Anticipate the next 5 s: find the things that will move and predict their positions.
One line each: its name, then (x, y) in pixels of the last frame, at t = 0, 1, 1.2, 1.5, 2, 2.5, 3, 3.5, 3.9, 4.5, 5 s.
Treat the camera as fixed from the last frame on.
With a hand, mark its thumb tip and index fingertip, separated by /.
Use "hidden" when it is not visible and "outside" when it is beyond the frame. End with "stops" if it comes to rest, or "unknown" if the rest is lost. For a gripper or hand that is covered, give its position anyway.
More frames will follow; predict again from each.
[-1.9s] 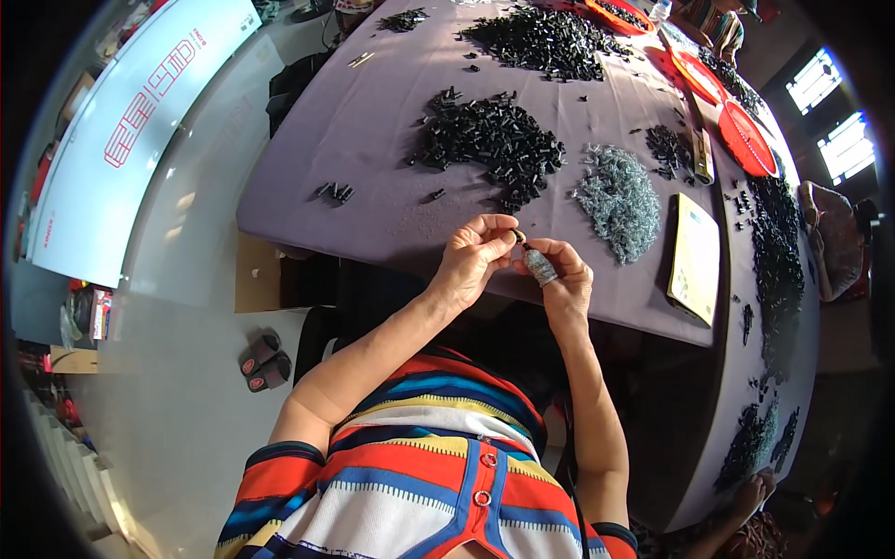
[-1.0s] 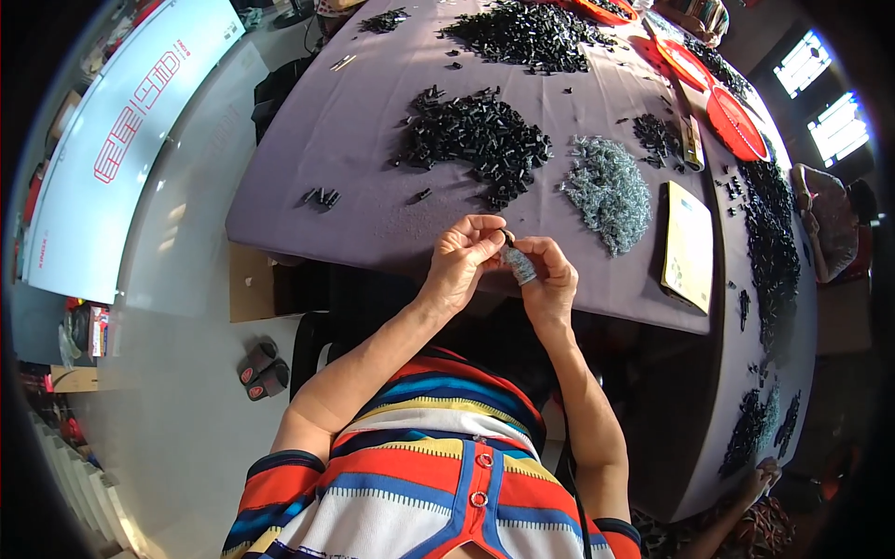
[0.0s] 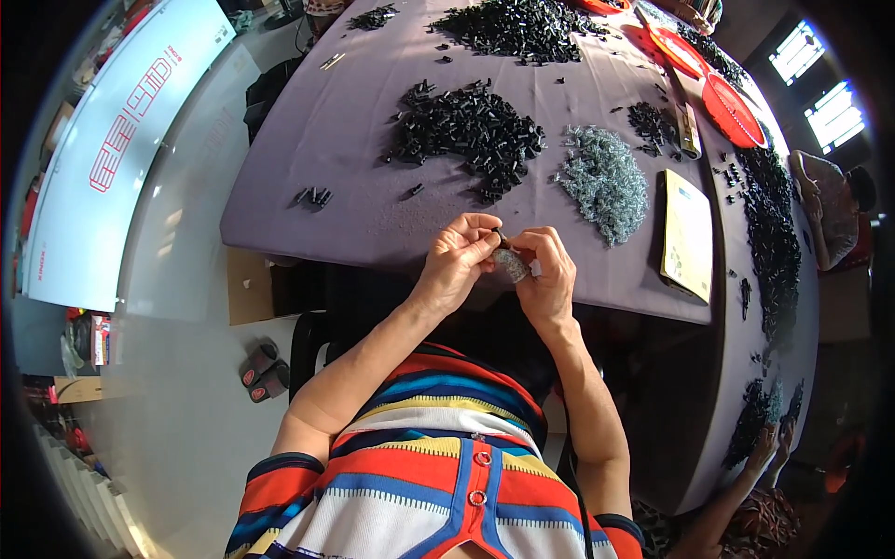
black plastic clip half: (499, 235) (507, 254) (512, 254) (514, 254) (517, 250) (523, 254) (513, 248) (464, 238) (431, 225) (327, 195) (324, 204)
black plastic clip half: (505, 243) (507, 260) (512, 259) (514, 259) (519, 256) (525, 257) (513, 254) (464, 242) (432, 228) (327, 195) (324, 204)
left hand: (494, 233)/(496, 223) (495, 253)/(494, 230) (496, 252)/(498, 231) (499, 251)/(502, 230) (500, 253)/(504, 228) (511, 261)/(510, 230) (498, 247)/(499, 224) (453, 237)/(456, 225) (422, 223)/(426, 212) (329, 199)/(325, 192) (337, 202)/(332, 192)
right hand: (515, 261)/(516, 239) (490, 278)/(499, 244) (499, 275)/(501, 241) (502, 276)/(502, 238) (502, 269)/(505, 242) (509, 263)/(512, 249) (495, 272)/(501, 235) (548, 233)/(541, 218) (570, 187)/(560, 176) (564, 184)/(549, 172) (572, 211)/(558, 184)

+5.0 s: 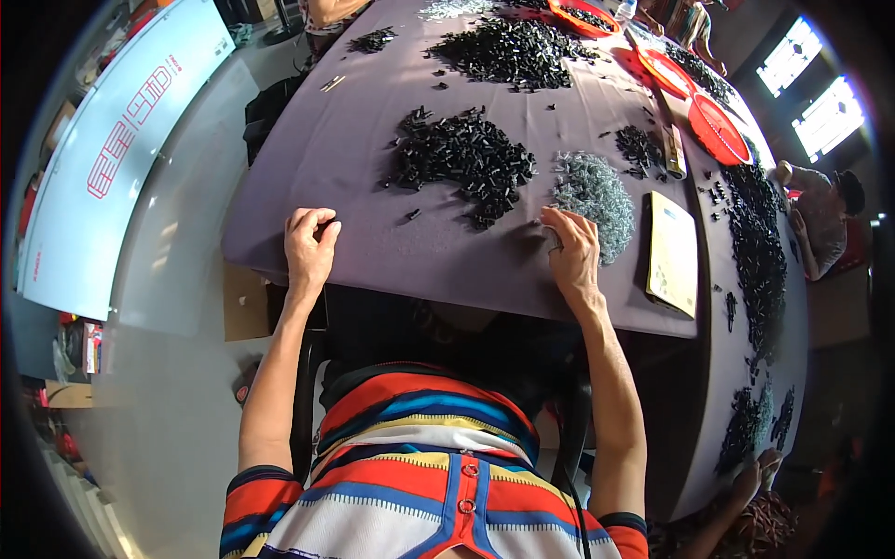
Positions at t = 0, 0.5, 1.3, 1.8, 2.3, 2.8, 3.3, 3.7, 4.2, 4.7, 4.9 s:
black plastic clip half: hidden hidden hidden hidden hidden hidden hidden hidden (462, 224) (488, 247) (489, 246)
left hand: (336, 225)/(332, 215) (333, 222)/(328, 210) (536, 243)/(537, 241) (542, 238)/(535, 242) (529, 235)/(526, 243) (437, 223)/(431, 219) (461, 194)/(460, 188) (462, 190)/(462, 181) (464, 224)/(465, 219) (476, 241)/(481, 236) (479, 243)/(486, 237)
right hand: (561, 235)/(548, 209) (556, 230)/(542, 199) (543, 249)/(560, 229) (570, 245)/(578, 225) (543, 257)/(541, 239) (541, 263)/(536, 247) (534, 265)/(531, 248) (531, 266)/(530, 249) (529, 270)/(527, 250) (509, 280)/(505, 260) (512, 279)/(508, 258)

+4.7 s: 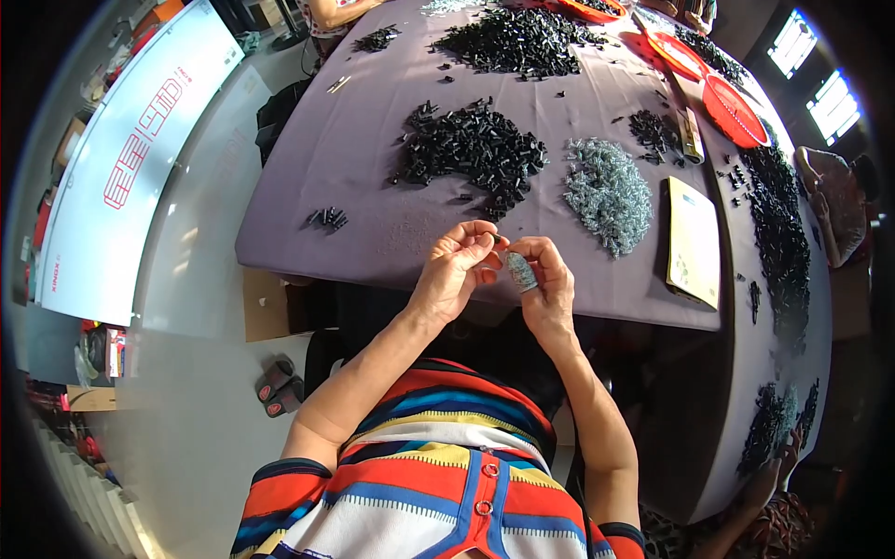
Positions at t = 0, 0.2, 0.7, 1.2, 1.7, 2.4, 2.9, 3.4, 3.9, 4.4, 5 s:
left hand: (486, 234)/(490, 228) (488, 235)/(495, 229) (491, 238)/(496, 236) (495, 242)/(499, 241) (482, 234)/(484, 237) (510, 246)/(514, 250) (513, 243)/(515, 250) (517, 244)/(520, 249) (513, 244)/(514, 253) (516, 245)/(515, 251) (518, 243)/(521, 249)
right hand: (522, 273)/(516, 252) (525, 272)/(519, 251) (525, 268)/(522, 248) (529, 275)/(520, 252) (522, 253)/(521, 245) (518, 255)/(516, 252) (525, 257)/(527, 244) (527, 254)/(526, 244) (525, 259)/(525, 248) (524, 256)/(525, 245) (528, 249)/(526, 241)

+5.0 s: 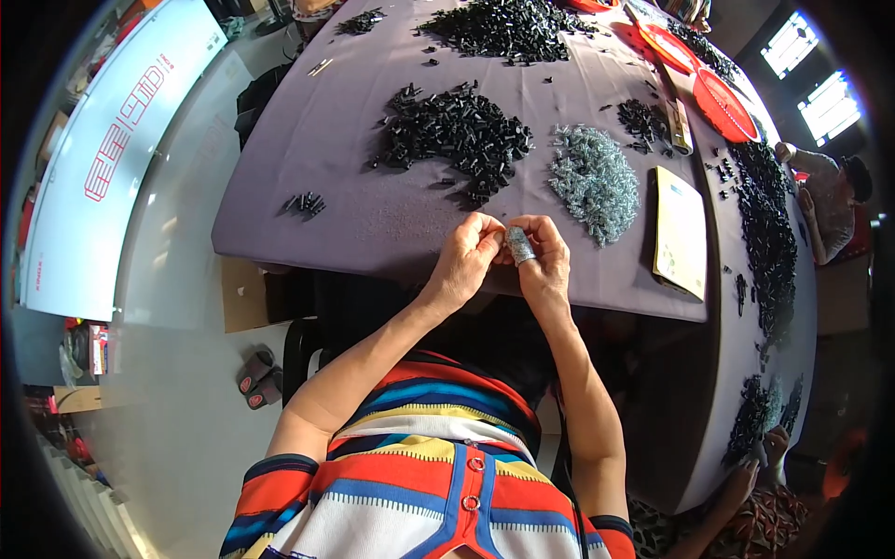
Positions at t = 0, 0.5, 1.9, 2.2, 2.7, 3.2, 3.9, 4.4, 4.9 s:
black plastic clip half: hidden hidden hidden (490, 239) hidden hidden (448, 234) (473, 239) (476, 240)
black plastic clip half: hidden hidden hidden hidden hidden hidden (475, 195) (486, 245) (484, 246)
left hand: (503, 229)/(505, 235) (495, 222)/(497, 232) (484, 222)/(489, 225) (485, 225)/(479, 221) (483, 229)/(477, 236) (439, 229)/(439, 229) (439, 223)/(440, 226) (459, 232)/(463, 227) (467, 235)/(467, 227)
right hand: (512, 235)/(510, 227) (515, 240)/(518, 223) (516, 258)/(507, 239) (509, 254)/(502, 243) (496, 259)/(495, 245) (497, 211)/(484, 193) (505, 219)/(482, 191) (493, 260)/(496, 247) (488, 265)/(494, 255)

